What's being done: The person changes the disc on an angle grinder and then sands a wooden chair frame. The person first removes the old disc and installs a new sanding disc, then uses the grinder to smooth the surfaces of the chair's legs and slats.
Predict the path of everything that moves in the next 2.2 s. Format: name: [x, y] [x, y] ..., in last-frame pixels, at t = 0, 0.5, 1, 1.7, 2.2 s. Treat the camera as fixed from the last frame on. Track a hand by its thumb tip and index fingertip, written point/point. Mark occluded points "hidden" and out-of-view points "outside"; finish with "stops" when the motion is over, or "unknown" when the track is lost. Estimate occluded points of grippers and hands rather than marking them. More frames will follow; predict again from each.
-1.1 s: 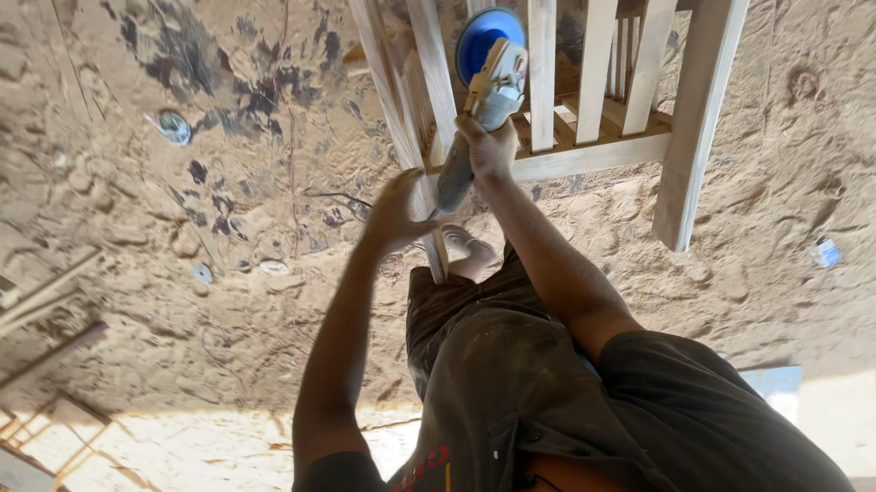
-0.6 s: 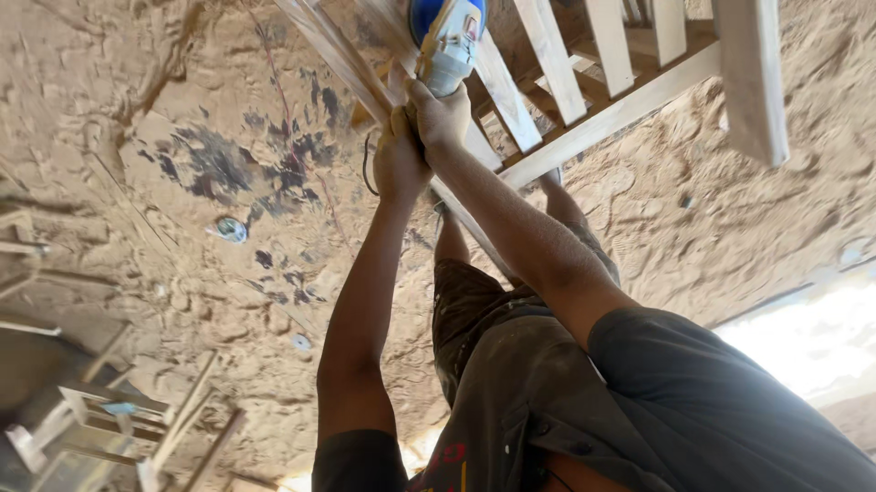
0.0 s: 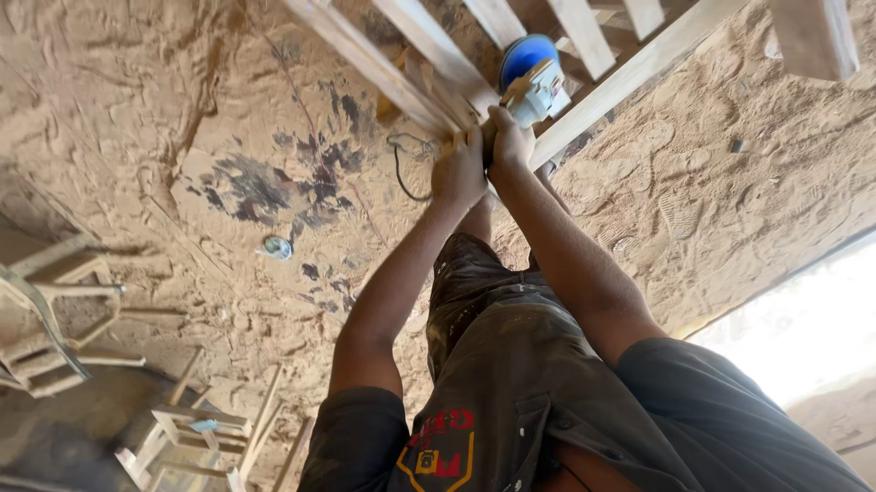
angle grinder with blue sanding disc: [528, 96] [553, 52] [579, 77] [531, 57] [547, 74]
left hand: [479, 167]/[471, 124] [491, 118]/[488, 70] [509, 112]/[522, 69] [457, 113]/[466, 58] [474, 117]/[481, 72]
right hand: [494, 104]/[498, 106] [523, 52]/[530, 49] [559, 61]/[553, 72] [498, 49]/[496, 60] [518, 62]/[515, 69]

